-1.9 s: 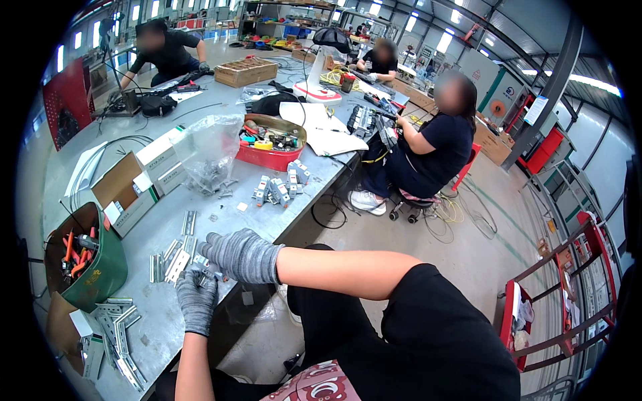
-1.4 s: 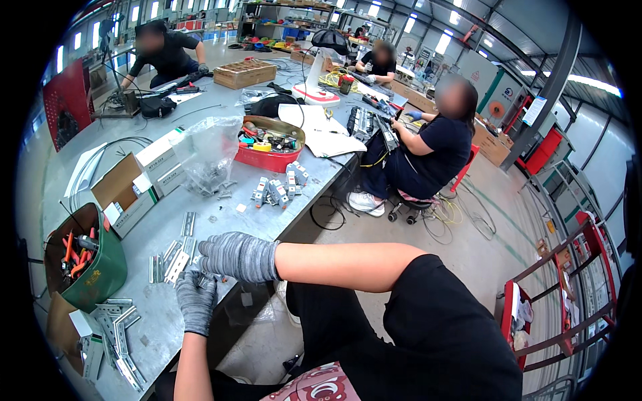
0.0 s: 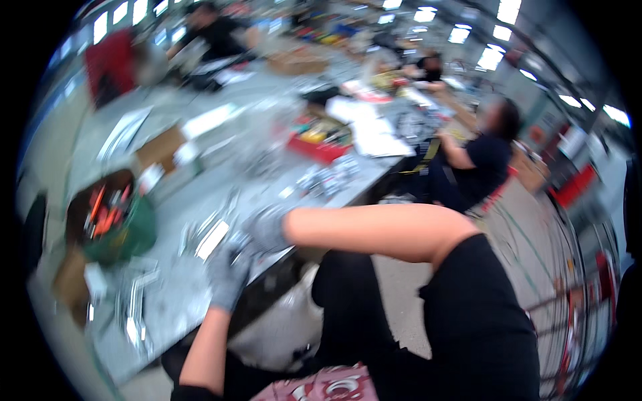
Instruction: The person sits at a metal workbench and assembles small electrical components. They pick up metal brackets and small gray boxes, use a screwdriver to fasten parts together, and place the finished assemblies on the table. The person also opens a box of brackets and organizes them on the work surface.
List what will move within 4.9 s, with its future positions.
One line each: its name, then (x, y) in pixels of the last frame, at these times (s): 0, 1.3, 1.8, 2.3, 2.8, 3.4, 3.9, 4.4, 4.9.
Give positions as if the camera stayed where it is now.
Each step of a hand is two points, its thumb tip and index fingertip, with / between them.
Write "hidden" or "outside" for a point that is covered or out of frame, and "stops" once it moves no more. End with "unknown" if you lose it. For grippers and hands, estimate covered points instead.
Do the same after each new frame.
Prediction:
screwdriver with dark handle: hidden (294, 182) (283, 173) (278, 175) (246, 231) (246, 241) (246, 245) stops
gray fuse holder: hidden (245, 249) (245, 249) (245, 249) (247, 249) (244, 253) (245, 261) (245, 267) (244, 269)
short metal rail bracket: hidden (245, 255) (245, 254) (245, 254) (244, 258) (240, 262) (249, 272) (248, 279) (249, 280)
left hand: (247, 258)/(238, 253) (229, 263)/(221, 252) (225, 237)/(229, 223) (231, 263)/(221, 230) (251, 271)/(229, 239) (250, 269)/(227, 241) (244, 272)/(240, 251) (242, 280)/(241, 258) (242, 284)/(239, 261)
right hand: (257, 254)/(262, 245) (282, 188)/(281, 189) (284, 177)/(283, 169) (275, 181)/(279, 170) (249, 236)/(250, 229) (253, 251)/(245, 241) (250, 260)/(246, 247) (253, 259)/(253, 249) (253, 260)/(248, 246)

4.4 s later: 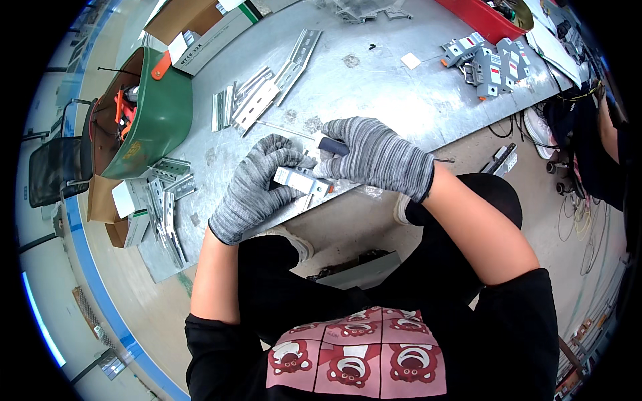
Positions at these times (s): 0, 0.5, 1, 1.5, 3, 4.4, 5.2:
screwdriver with dark handle: (320, 141) (317, 146) (374, 144) hidden (321, 177) (326, 173) (330, 171)
gray fuse holder: (302, 182) (300, 187) (301, 184) (301, 183) (308, 176) (308, 178) (320, 166)
short metal rail bracket: (307, 196) (308, 200) (314, 189) (305, 195) (316, 191) (315, 190) (327, 183)
left hand: (300, 193)/(304, 160) (298, 199)/(300, 164) (309, 199)/(302, 160) (309, 196)/(301, 161) (321, 185)/(316, 144) (325, 183)/(319, 144) (333, 178)/(329, 132)
right hand: (319, 168)/(327, 144) (320, 170)/(321, 138) (404, 164)/(400, 141) (353, 202)/(309, 186) (336, 185)/(316, 143) (350, 178)/(307, 134) (352, 172)/(311, 132)

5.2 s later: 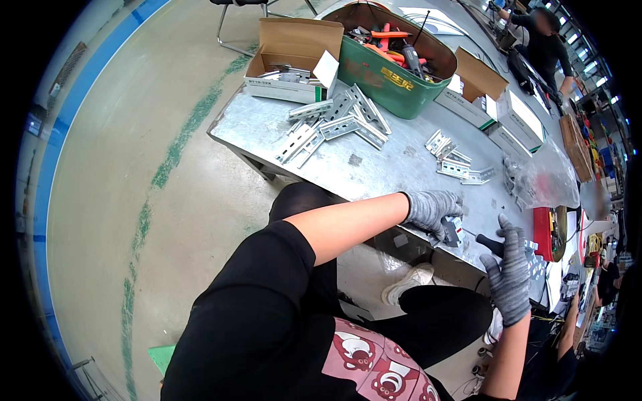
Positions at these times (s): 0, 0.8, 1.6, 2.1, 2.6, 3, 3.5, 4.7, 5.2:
screwdriver with dark handle: (483, 241) (481, 240) (481, 239) (481, 239) (478, 241) (481, 236) (481, 237) (504, 221) (470, 199)
gray fuse holder: (453, 230) (455, 230) (455, 229) (456, 233) (447, 229) (449, 226) (443, 229) (461, 221) (461, 209)
short metal rail bracket: (437, 239) (438, 239) (439, 237) (439, 237) (438, 238) (442, 236) (441, 236) (473, 211) (454, 217)
left hand: (438, 239)/(458, 218) (437, 238)/(466, 213) (439, 238)/(463, 215) (442, 240)/(463, 220) (438, 241)/(452, 218) (435, 233)/(446, 212) (428, 234)/(443, 217) (444, 218)/(462, 204) (446, 207)/(453, 188)
right hand: (490, 249)/(499, 224) (489, 250)/(491, 232) (494, 254)/(494, 238) (492, 250)/(495, 242) (483, 254)/(487, 241) (481, 249)/(492, 222) (475, 259)/(481, 238) (491, 226)/(493, 215) (463, 210)/(460, 201)

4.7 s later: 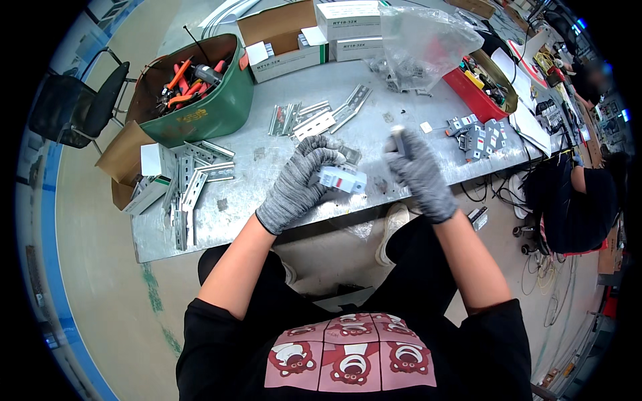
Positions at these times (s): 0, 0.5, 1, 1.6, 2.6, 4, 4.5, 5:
screwdriver with dark handle: (398, 135) (353, 141) (451, 106) (442, 98) (383, 102) (368, 104) (338, 157) (357, 123)
gray fuse holder: (342, 179) (340, 165) (414, 143) hidden (428, 137) stops
short metal rail bracket: (346, 160) (338, 178) (403, 148) (413, 143) stops
short metal rail bracket: hidden hidden hidden (360, 99) (328, 169) (328, 169) (321, 171) (342, 133)
short metal rail bracket: (314, 126) (314, 126) (314, 126) (314, 126) (314, 126) (294, 156) (275, 157) (302, 157)
left hand: (332, 185)/(337, 160) (328, 173)/(325, 147) (395, 138)/(389, 132) (354, 102)/(337, 96) (292, 138)/(286, 134) (268, 156)/(271, 146) (257, 157)/(255, 146) (280, 157)/(277, 151)
right hand: (384, 154)/(383, 138) (349, 159)/(348, 149) (439, 108)/(439, 105) (432, 98)/(430, 95) (372, 110)/(374, 106) (363, 116)/(362, 109) (334, 170)/(330, 163) (350, 136)/(349, 129)

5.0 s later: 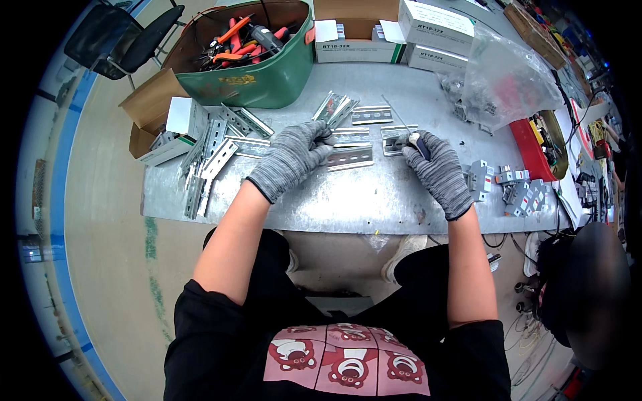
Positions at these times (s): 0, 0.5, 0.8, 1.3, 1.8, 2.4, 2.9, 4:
screwdriver with dark handle: (415, 139) (342, 185) (365, 178) (420, 138) (389, 152) (426, 146) (418, 142) (431, 121)
short metal rail bracket: (398, 146) (403, 148) (403, 148) (400, 139) (406, 132) (414, 125) (414, 125) hidden
short metal rail bracket: (349, 158) (340, 167) (358, 168) (423, 127) (436, 138) (438, 131) (421, 105) (421, 105)
short metal rail bracket: (329, 107) (326, 107) (322, 110) (327, 99) (329, 108) (356, 174) stops
short metal rail bracket: (343, 111) (343, 111) (343, 111) (343, 111) (336, 113) (358, 183) stops
left hand: (323, 150)/(323, 142) (328, 120)/(318, 105) (312, 116)/(304, 110) (319, 104)/(311, 108) (325, 112)/(311, 101) (343, 174)/(340, 156) (346, 122)/(341, 90) unknown
right hand: (405, 151)/(405, 142) (349, 186)/(341, 171) (372, 181)/(367, 167) (421, 141)/(423, 130) (381, 157)/(381, 137) (420, 151)/(423, 140) (419, 153)/(421, 140) (420, 127)/(419, 120)

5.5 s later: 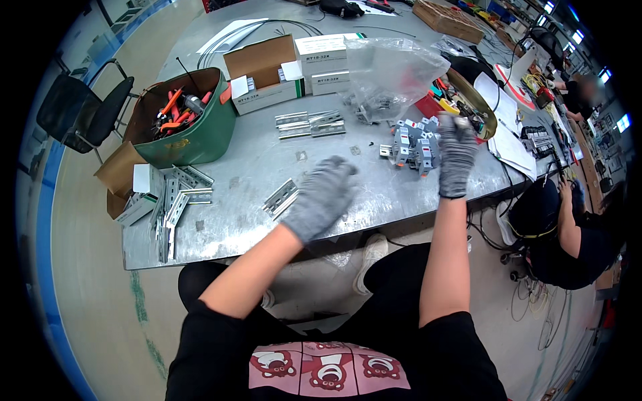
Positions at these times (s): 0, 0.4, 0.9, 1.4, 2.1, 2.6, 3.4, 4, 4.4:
screwdriver with dark handle: (447, 122) (381, 113) (346, 111) (262, 72) (265, 54) (326, 143) (316, 183) (353, 195) (340, 227)
short metal rail bracket: (281, 197) (288, 196) (291, 189) (288, 178) (276, 183) stops
short metal rail bracket: (283, 205) (288, 201) (280, 192) (260, 198) (260, 198) (266, 212) (270, 218) stops
gray fuse holder: hidden hidden hidden hidden (262, 71) (307, 167) (312, 199) (315, 197) (317, 197)
left hand: (356, 189)/(350, 169) (286, 215)/(278, 185) (287, 200)/(284, 183) (286, 177)/(283, 173) (295, 202)/(298, 186) (299, 214)/(294, 189) (308, 212)/(299, 182) (311, 211)/(306, 173) (311, 209)/(308, 173)
right hand: (439, 119)/(439, 113) (379, 129)/(380, 116) (333, 118)/(335, 114) (263, 84)/(264, 75) (267, 77)/(261, 53) (320, 174)/(319, 137) (318, 204)/(310, 177) (356, 209)/(353, 193) (353, 232)/(349, 221)

